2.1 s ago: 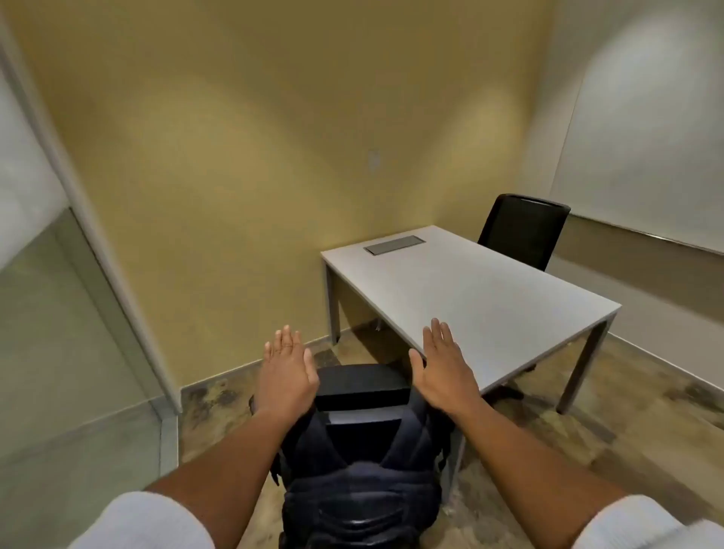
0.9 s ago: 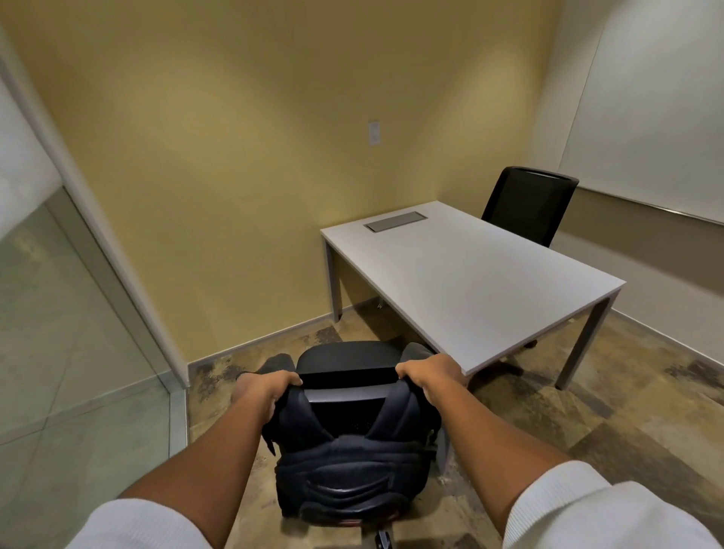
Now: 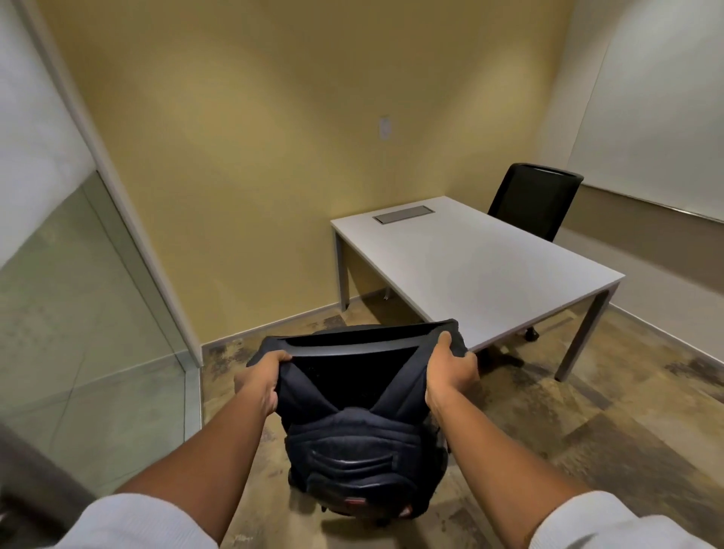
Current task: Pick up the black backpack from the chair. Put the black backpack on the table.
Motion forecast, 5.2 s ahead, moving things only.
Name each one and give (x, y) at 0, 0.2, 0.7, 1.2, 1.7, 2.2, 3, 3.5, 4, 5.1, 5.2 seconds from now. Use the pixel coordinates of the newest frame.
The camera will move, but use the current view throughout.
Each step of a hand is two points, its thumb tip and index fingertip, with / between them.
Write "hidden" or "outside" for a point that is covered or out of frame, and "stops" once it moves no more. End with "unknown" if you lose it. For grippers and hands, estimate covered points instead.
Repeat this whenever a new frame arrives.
black backpack with red logo: (360, 458) (350, 483) (323, 507) (264, 494) (178, 451) (104, 397) (191, 180) (207, 154) (220, 162) (248, 143) (255, 143)
left hand: (294, 353)/(272, 369) (269, 360)/(259, 376) (211, 371)/(228, 382) (128, 363)/(160, 366) outside/(36, 272) outside (33, 31)/(57, 54) (105, 67)/(122, 84) (180, 112)/(196, 123) (243, 111)/(252, 120) (249, 113)/(257, 121)
right hand: (448, 333)/(460, 352) (434, 331)/(440, 343) (383, 261)/(381, 262) (364, 163)/(365, 160) (315, 179)/(319, 240) (311, 144)/(286, 204) (285, 48)/(271, 77) (282, 68)/(269, 93) (293, 117)/(284, 133) (312, 119)/(302, 126) (317, 119)/(307, 126)

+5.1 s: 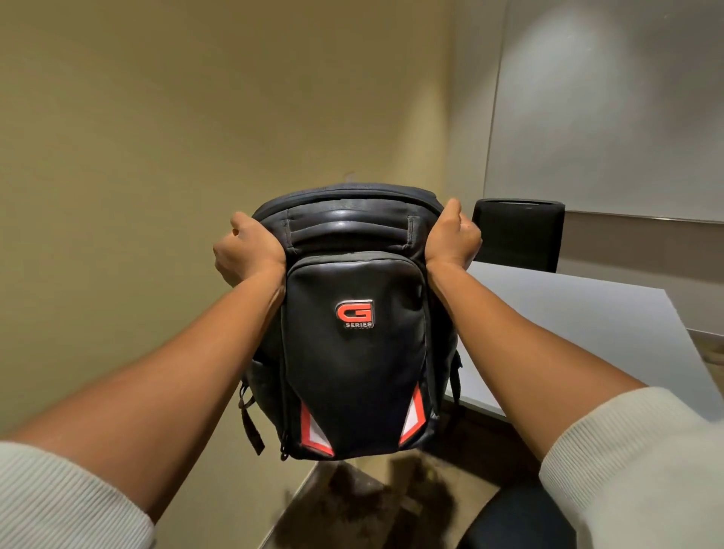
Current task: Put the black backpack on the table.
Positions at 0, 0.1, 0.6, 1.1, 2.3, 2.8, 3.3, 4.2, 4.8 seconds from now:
black backpack with red logo: (351, 323) (348, 316) (351, 287) (356, 269) (368, 258) stops
left hand: (228, 222)/(259, 238) (232, 221)/(259, 235) (274, 213)/(293, 222) (297, 212)/(310, 217) (346, 221)/(348, 223) (346, 232)/(352, 232) (347, 226)/(350, 232) (357, 229)/(358, 227) (406, 265)/(400, 262)
right hand: (452, 207)/(439, 230) (440, 205)/(426, 226) (407, 198)/(396, 212) (394, 191)/(385, 200) (383, 199)/(382, 204) (392, 204)/(386, 214) (392, 203)/(391, 216) (392, 236)/(405, 229) (451, 273)/(458, 260)

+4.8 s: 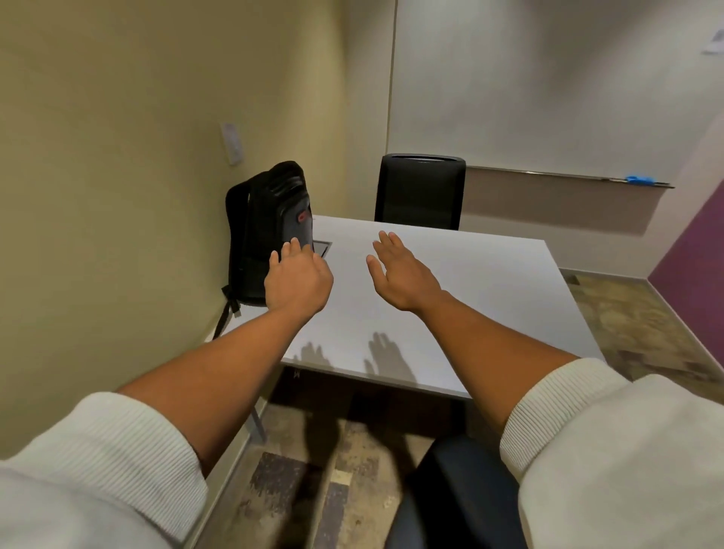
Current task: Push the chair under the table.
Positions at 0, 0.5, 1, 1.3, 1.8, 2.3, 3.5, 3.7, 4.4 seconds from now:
black office chair with armrests: (458, 504) (458, 504) (458, 504) (458, 504) (458, 504) (458, 504) (458, 504) (458, 504) outside
left hand: (313, 255)/(304, 249) (390, 265)/(379, 269) (499, 319)/(479, 314) (586, 375)/(554, 367) (625, 408)/(583, 398) outside/(688, 473) outside outside outside
right hand: (370, 259)/(377, 239) (451, 274)/(454, 250) (567, 312)/(562, 284) (658, 354)/(637, 319) (700, 374)/(667, 335) outside/(709, 362) outside outside outside

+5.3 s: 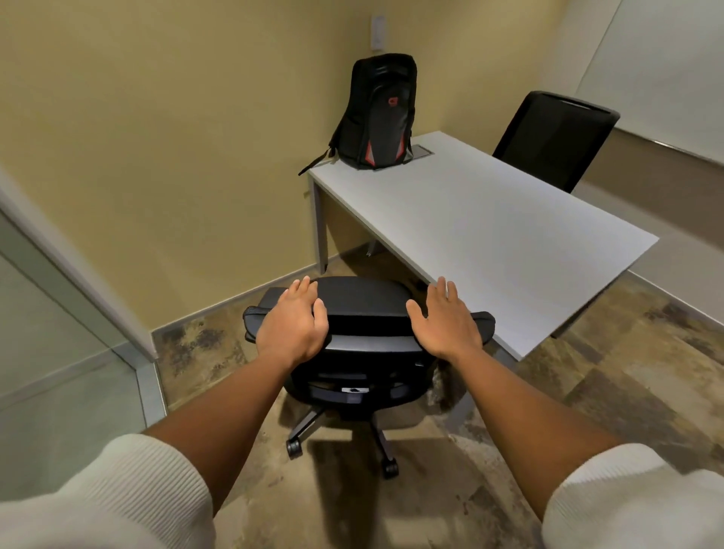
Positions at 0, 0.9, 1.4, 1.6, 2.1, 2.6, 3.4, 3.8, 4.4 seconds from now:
black office chair with armrests: (364, 353) (364, 316) (368, 309) (366, 309) (363, 306) (374, 296) (383, 286) (387, 285) (390, 279)
left hand: (317, 299)/(312, 278) (315, 218)/(318, 210) (310, 198)/(316, 191) (300, 192)/(308, 187) (289, 175)/(302, 171) (308, 161)/(320, 158) (333, 148)/(343, 148) (338, 143)/(348, 144) (335, 143)/(344, 139)
right hand: (412, 301)/(434, 281) (382, 236)/(409, 228) (371, 221)/(401, 217) (356, 217)/(387, 217) (332, 208)/(365, 212) (346, 193)/(375, 198) (366, 177)/(394, 182) (372, 173)/(398, 179) (370, 161)/(394, 165)

